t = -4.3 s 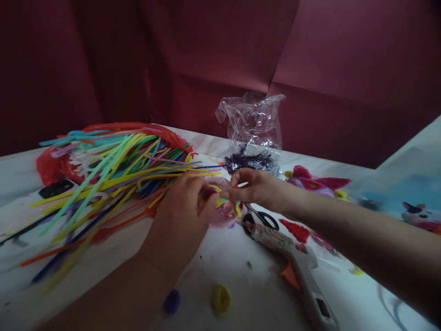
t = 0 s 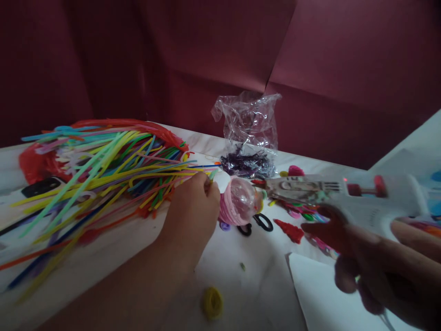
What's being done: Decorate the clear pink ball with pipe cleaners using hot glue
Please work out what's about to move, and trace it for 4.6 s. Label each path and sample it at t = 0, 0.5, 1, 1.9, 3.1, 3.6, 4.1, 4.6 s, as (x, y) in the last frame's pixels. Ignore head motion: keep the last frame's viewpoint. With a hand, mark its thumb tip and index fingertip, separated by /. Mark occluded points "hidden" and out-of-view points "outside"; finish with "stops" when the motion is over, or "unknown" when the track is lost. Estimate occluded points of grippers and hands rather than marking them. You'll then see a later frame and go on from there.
clear pink ball with eyes: (239, 201) (238, 200) (234, 199) (225, 210) (212, 213) (219, 219) (216, 218) (215, 217)
mint green pipe cleaner coil: (213, 175) (206, 174) (208, 167) (207, 175) hidden (219, 198) (215, 200) (214, 199)
left hand: (210, 186)/(212, 196) (204, 184)/(208, 194) (206, 178)/(204, 183) (200, 187)/(199, 190) unknown

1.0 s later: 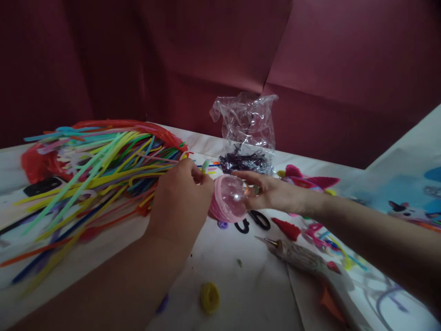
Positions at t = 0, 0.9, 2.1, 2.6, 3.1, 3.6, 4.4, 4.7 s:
clear pink ball with eyes: (231, 198) (222, 208) (210, 211) (215, 217) (213, 216) (212, 215) (210, 215) (208, 215)
mint green pipe cleaner coil: (205, 166) (205, 174) hidden (215, 196) (212, 198) stops
left hand: (203, 177)/(202, 181) (198, 186)/(196, 188) unknown
right hand: (237, 207)/(229, 175) (233, 216)/(222, 186) (219, 191)/(215, 181) (225, 187)/(209, 184) (226, 203)/(207, 187) (216, 199)/(206, 187) (208, 199)/(201, 189) (206, 200)/(200, 191)

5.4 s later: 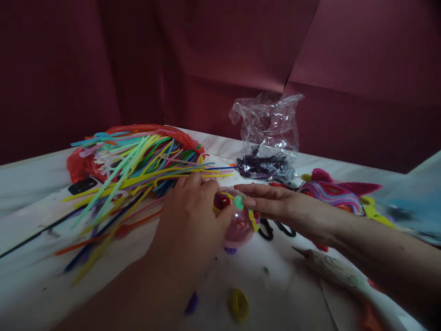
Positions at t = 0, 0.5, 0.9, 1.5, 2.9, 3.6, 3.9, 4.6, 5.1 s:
mint green pipe cleaner coil: (238, 202) (236, 202) (236, 201) (235, 199) (232, 203) (227, 198) (221, 196) (227, 206) hidden
light purple pipe cleaner coil: (230, 250) (230, 250) (230, 250) (230, 250) (230, 250) hidden hidden (236, 203) (235, 210)
left hand: (226, 201)/(219, 196) (213, 200)/(215, 197) (210, 202)/(215, 196) (206, 201)/(211, 197) (226, 206)/(237, 207) (219, 200)/(229, 196) (214, 198)/(224, 194) (221, 203)/(235, 203) (228, 204)/(233, 201)
right hand: (240, 201)/(230, 192) (236, 202)/(232, 193) (234, 201)/(232, 195) (234, 199)/(230, 193) (261, 185)/(258, 183) (237, 248)/(240, 254) (233, 248)/(233, 252) (232, 204)/(244, 208) (228, 207)/(240, 205)

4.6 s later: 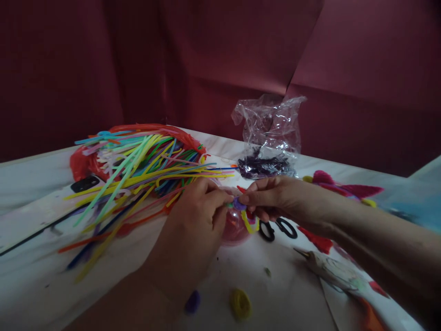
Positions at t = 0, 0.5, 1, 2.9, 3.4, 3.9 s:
light purple pipe cleaner coil: (238, 203) (237, 210) (237, 209) (237, 214) stops
pink pipe cleaner lion head: (335, 190) (335, 190) (335, 190) (335, 190) (346, 192) (337, 189)
left hand: (224, 203)/(238, 204) (231, 204)/(236, 202) (226, 206)/(233, 205) (223, 206)/(218, 205) stops

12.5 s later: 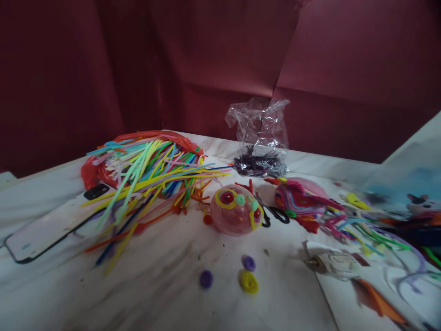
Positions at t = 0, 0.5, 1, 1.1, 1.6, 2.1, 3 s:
clear pink ball with eyes: (235, 211) (235, 211) (235, 211) (234, 217) (244, 234) (245, 234) (239, 226)
mint green pipe cleaner coil: (240, 200) (240, 200) (242, 203) (241, 214) (249, 246) (248, 247) (239, 230)

